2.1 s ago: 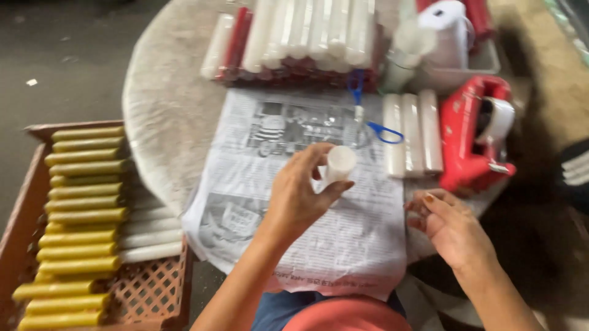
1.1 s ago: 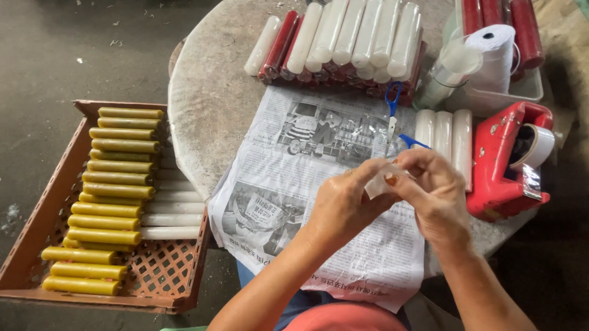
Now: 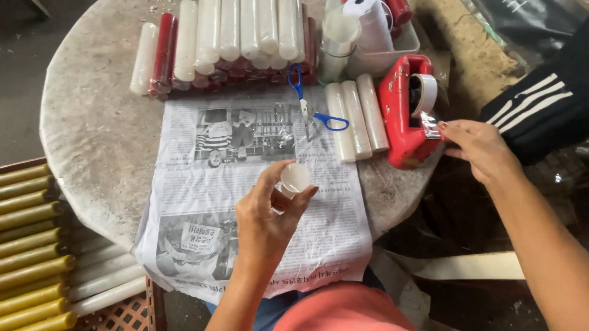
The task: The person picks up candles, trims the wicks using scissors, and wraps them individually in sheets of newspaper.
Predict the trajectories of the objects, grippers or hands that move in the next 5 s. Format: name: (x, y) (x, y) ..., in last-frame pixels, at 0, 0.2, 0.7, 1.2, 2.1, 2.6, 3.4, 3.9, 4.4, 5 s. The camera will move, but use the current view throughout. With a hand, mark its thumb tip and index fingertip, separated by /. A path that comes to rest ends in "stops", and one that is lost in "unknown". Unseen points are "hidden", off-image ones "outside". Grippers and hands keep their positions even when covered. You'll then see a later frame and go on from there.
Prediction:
white candle wrapped in clear plastic: (294, 183) (297, 182) (287, 169) (286, 160) (311, 179) (320, 200) (289, 170) (285, 177) (289, 173) (279, 171)
left hand: (314, 193)/(290, 166) (316, 192)/(294, 164) (308, 175)/(284, 159) (308, 166)/(282, 142) (329, 188)/(299, 163) (326, 212)/(316, 182) (307, 174)/(275, 149) (302, 187)/(282, 160) (306, 183)/(286, 157) (295, 169)/(273, 141)
right hand: (441, 126)/(438, 129) (437, 118)/(438, 116) (414, 168)/(411, 166) (321, 160)/(302, 163) (302, 152)/(312, 140) (329, 194)/(325, 199) (284, 191)/(291, 174) (453, 119)/(451, 114) (452, 138)/(455, 136) (339, 166)/(318, 166)

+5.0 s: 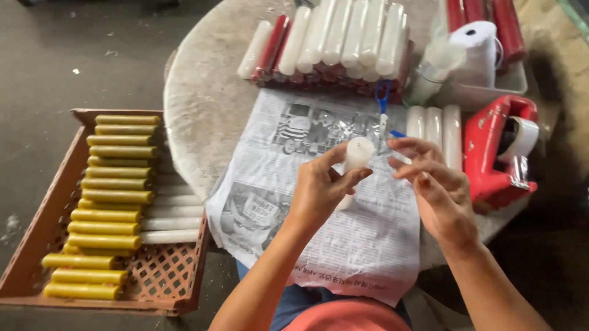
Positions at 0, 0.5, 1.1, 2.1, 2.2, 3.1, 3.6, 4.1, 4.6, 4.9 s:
white candle wrapped in clear plastic: (354, 169) (351, 168) (353, 167) (362, 183) (362, 186) (365, 175) (367, 174) (360, 171) (359, 165) (357, 164)
left hand: (371, 171)/(357, 142) (357, 165)/(353, 139) (369, 170)/(356, 142) (376, 200)/(369, 166) (378, 205)/(368, 169) (377, 190)/(362, 160) (381, 184)/(366, 161) (372, 182)/(352, 158) (381, 179)/(353, 151) (383, 183)/(348, 144)
right hand: (419, 178)/(395, 174) (394, 154)/(371, 155) (377, 167)/(369, 162) (400, 154)/(399, 140) (469, 159)/(470, 147) (531, 208)/(527, 205) (537, 203)/(538, 208) (475, 204)/(470, 204) (416, 177)/(390, 170) (398, 161)/(375, 160)

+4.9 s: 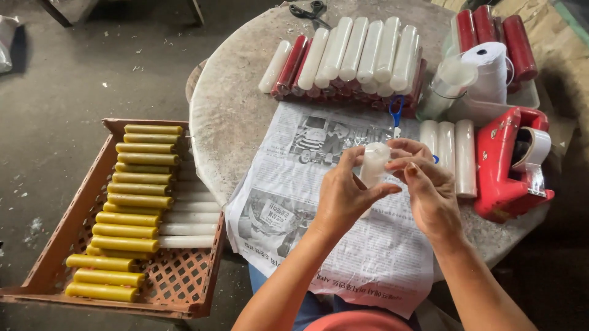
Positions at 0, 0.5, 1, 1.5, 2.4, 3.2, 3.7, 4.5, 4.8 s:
white candle wrapped in clear plastic: (372, 169) (381, 171) (397, 195) (380, 181) (360, 180) (359, 169) (362, 169) (346, 166) (345, 165)
left hand: (397, 188)/(363, 152) (403, 183)/(387, 160) (412, 210)/(383, 161) (396, 194)/(378, 171) (383, 183)/(376, 170) (374, 176)/(362, 156) (375, 175)/(363, 154) (358, 161)/(344, 133) (347, 159)/(341, 128)
right hand: (411, 166)/(389, 165) (396, 163)/(394, 159) (391, 168)/(399, 153) (408, 182)/(401, 175) (352, 201)/(358, 182) (566, 187)/(561, 179) (560, 197)/(560, 195) (388, 141)/(369, 146) (384, 138)/(363, 143)

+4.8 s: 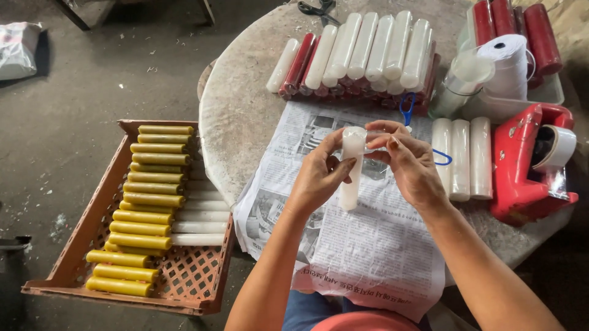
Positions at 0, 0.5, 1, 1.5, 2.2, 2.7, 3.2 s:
white candle wrapped in clear plastic: (352, 167) (355, 170) (378, 179) (347, 174) (482, 145) (480, 138) (477, 149)
left hand: (353, 161)/(348, 130) (369, 159)/(357, 137) (389, 194)/(366, 152) (361, 182)/(344, 164) (330, 210)/(318, 192) (326, 209)/(318, 194) (321, 208)/(315, 195)
right hand: (392, 140)/(370, 145) (377, 146)/(368, 142) (371, 150)/(377, 140) (341, 203)/(350, 194) (478, 157)/(500, 154) (464, 137)/(469, 121) (421, 149)/(410, 124)

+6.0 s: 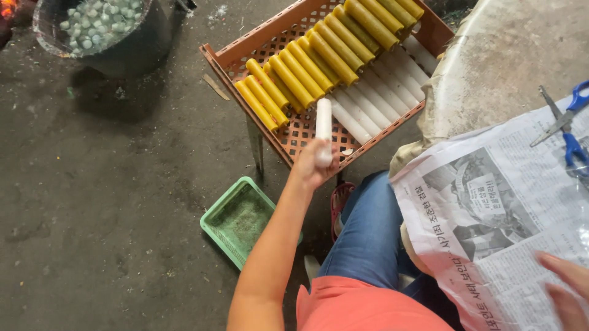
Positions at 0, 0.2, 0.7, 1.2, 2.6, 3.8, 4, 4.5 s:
bare white candle: (324, 131) (316, 163) (284, 240) (290, 224) (256, 216) (273, 234) (284, 233) (330, 214)
left hand: (328, 143)/(329, 140) (326, 205)/(321, 181) (265, 287)/(269, 241) (303, 240)/(268, 210) (242, 195)/(246, 191) (243, 198)/(259, 199) (284, 204)/(285, 187) (340, 231)/(345, 224)
right hand: (549, 289)/(542, 258) (368, 256)/(352, 231) (308, 190)/(324, 201) (275, 234)/(276, 211) (280, 248)/(285, 220) (289, 280)/(301, 268) (291, 273)/(300, 270) (311, 207)/(306, 201)

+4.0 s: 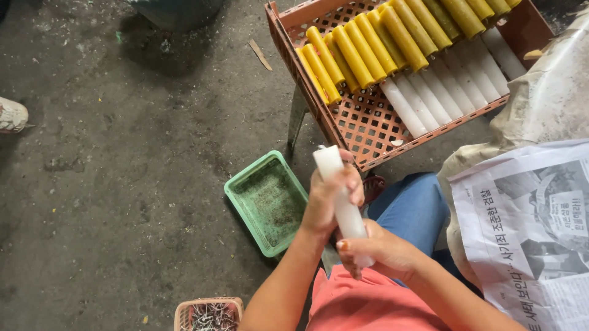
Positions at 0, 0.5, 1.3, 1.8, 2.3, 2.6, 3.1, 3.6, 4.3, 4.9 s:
bare white candle: (343, 204) (392, 194) (410, 199) (402, 198) (374, 173) (361, 196) (530, 174) outside outside outside
left hand: (350, 174)/(352, 158) (397, 214)/(401, 209) (390, 239)/(399, 207) (274, 178)/(241, 134) (368, 218)/(368, 200) (354, 233)/(350, 220) (464, 238)/(478, 176) outside outside outside
right hand: (338, 247)/(345, 246) (376, 183)/(368, 177) (439, 130)/(434, 146) (443, 136)/(436, 153) (387, 184)/(404, 151) (392, 161)/(382, 156) (536, 191)/(511, 159) outside outside outside

